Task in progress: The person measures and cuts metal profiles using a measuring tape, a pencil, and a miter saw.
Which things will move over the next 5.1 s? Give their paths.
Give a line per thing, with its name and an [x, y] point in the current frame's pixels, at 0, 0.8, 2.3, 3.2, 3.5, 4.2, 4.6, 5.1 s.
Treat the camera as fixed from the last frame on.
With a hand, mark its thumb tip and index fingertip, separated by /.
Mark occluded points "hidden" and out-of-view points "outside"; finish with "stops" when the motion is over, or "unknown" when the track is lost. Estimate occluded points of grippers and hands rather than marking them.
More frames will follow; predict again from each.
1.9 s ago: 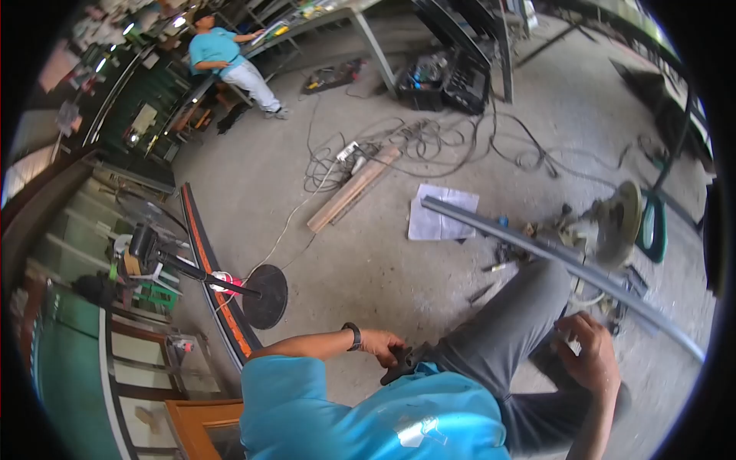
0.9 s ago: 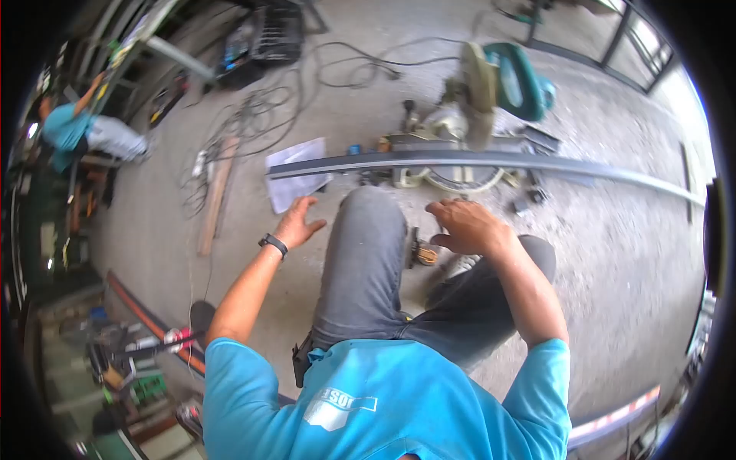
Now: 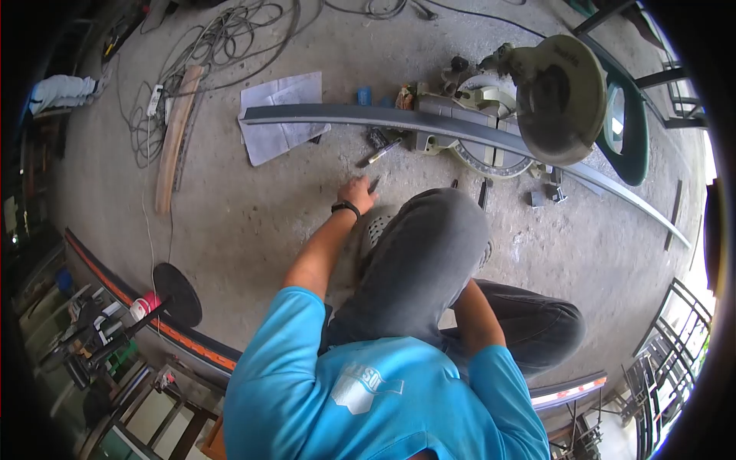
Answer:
tape measure with yellow blade: hidden [454, 192] [469, 139] [491, 145] [490, 145] [487, 145] [463, 143] [465, 141]
dark pencil: [374, 185] [427, 181] hidden hidden hidden [346, 135] [341, 115] [336, 94]
left hand: [373, 194]/[366, 185] [452, 177]/[450, 171] [349, 114]/[342, 99] [328, 125]/[329, 111] [361, 119]/[359, 115] [363, 156]/[349, 114] [328, 132]/[330, 101] [332, 129]/[339, 100]
right hand: [441, 240]/[448, 228] [446, 195]/[454, 169] [470, 156]/[466, 129] [489, 162]/[481, 138] [488, 163]/[482, 140] [487, 163]/[481, 143] [465, 159]/[460, 137] [467, 159]/[462, 135]

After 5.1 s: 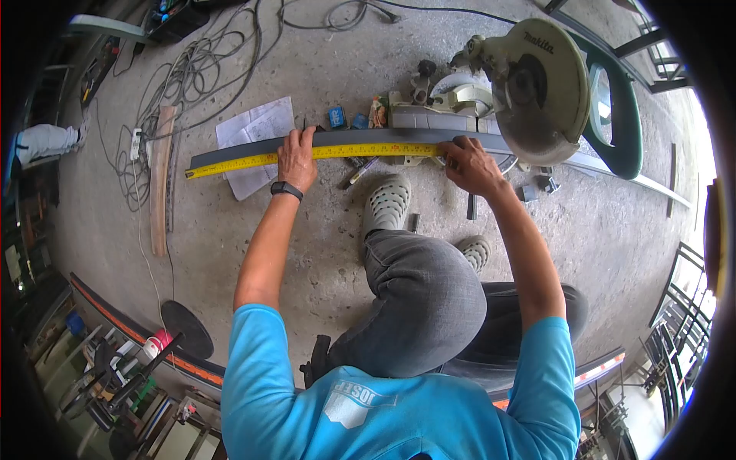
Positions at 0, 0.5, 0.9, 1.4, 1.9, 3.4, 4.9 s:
long gray metal profile: [431, 136] [444, 146] [479, 161] [464, 141] [464, 141] [475, 140] [460, 130]
tape measure with yellow blade: [446, 151] [429, 185] hidden hidden hidden [447, 231] [447, 231]
dark pencil: [306, 124] hidden hidden hidden hidden hidden [386, 97]
left hand: [310, 157]/[312, 128] [353, 185]/[362, 162] [385, 191]/[369, 158] [363, 228]/[349, 213] [367, 205]/[357, 202] [335, 149]/[313, 123] [427, 134]/[395, 104]
right hand: [451, 169]/[442, 145] [428, 205]/[426, 158] [444, 223]/[453, 195] [435, 233]/[431, 211] [436, 234]/[433, 207] [642, 174]/[662, 164] [530, 140]/[532, 130]

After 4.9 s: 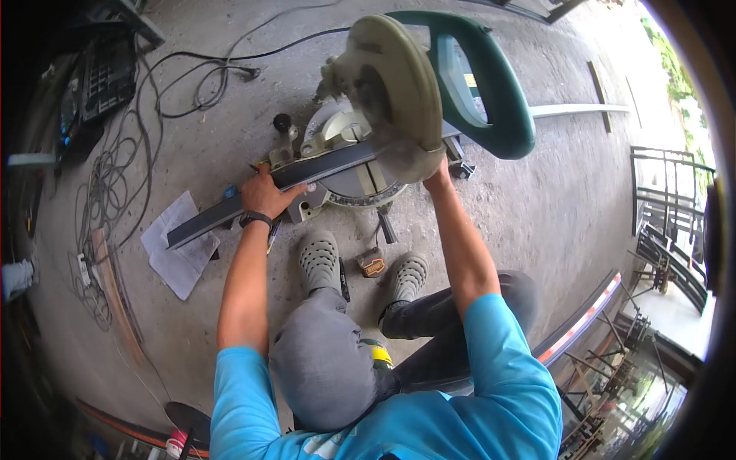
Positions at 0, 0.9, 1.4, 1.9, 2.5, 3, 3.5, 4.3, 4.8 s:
long gray metal profile: [351, 156] [350, 155] [352, 154] [354, 154] [354, 154] [352, 154] [345, 157] [343, 192] [343, 192]
dark pencil: [254, 168] [256, 166] [253, 167] [253, 166] [251, 169] [252, 169] [251, 171] [196, 109] [200, 154]
miter saw with teal handle: [393, 97] [393, 97] [393, 97] [397, 117] [395, 138] [395, 138] [397, 132] [388, 128] [388, 127]
left hand: [305, 188]/[267, 169] [306, 191]/[268, 169] [306, 192]/[268, 167] [303, 193]/[266, 166] [303, 194]/[268, 166] [305, 194]/[268, 167] [307, 194]/[266, 166] [302, 146]/[220, 107] [293, 181]/[240, 155]
right hand: [418, 140]/[420, 127] [438, 136]/[440, 133] [532, 7]/outside [489, 68]/[465, 89] [493, 148]/[451, 150] [495, 144]/[451, 150] [492, 135]/[452, 145] [478, 126]/[468, 124] [456, 127]/[462, 118]

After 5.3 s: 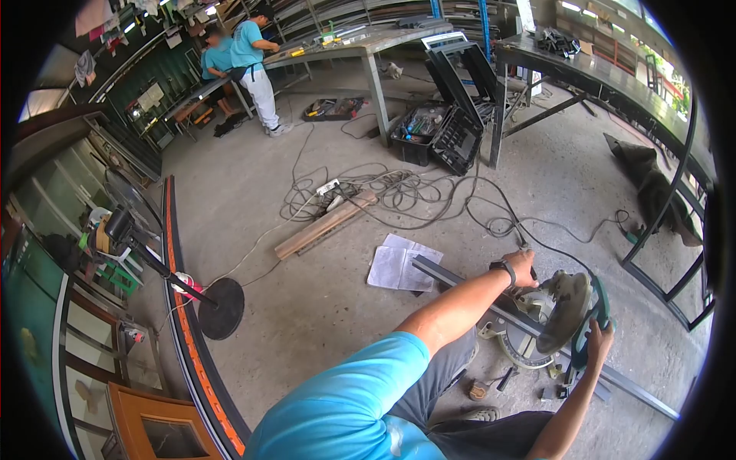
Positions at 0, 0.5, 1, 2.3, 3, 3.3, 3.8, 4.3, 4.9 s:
left hand: [535, 284]/[527, 260] [533, 283]/[526, 258] [535, 272]/[517, 252] [533, 262]/[528, 252] [532, 266]/[527, 253] [530, 268]/[526, 252] [535, 264]/[526, 254] [534, 261]/[526, 253] [678, 215]/[681, 179]
right hand: [595, 318]/[599, 318] [595, 319]/[600, 319] [602, 309]/[606, 313] [607, 309]/[614, 308] stops

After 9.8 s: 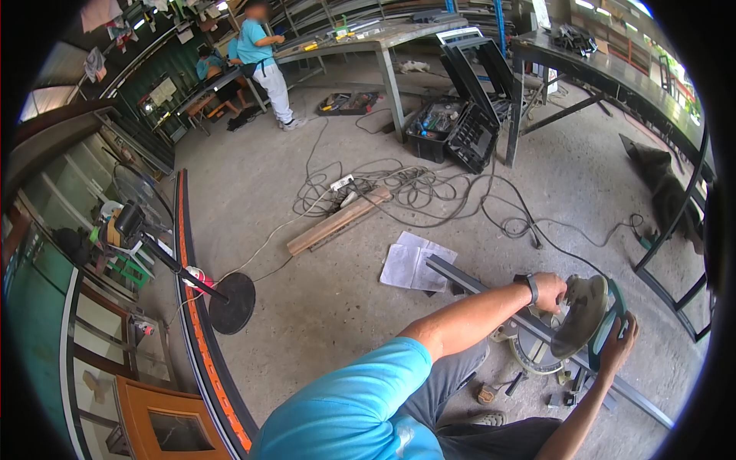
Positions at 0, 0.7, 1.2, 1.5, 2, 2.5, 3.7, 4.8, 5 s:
right hand: [621, 320]/[631, 311] [625, 317]/[626, 317] [633, 313]/[615, 322] stops

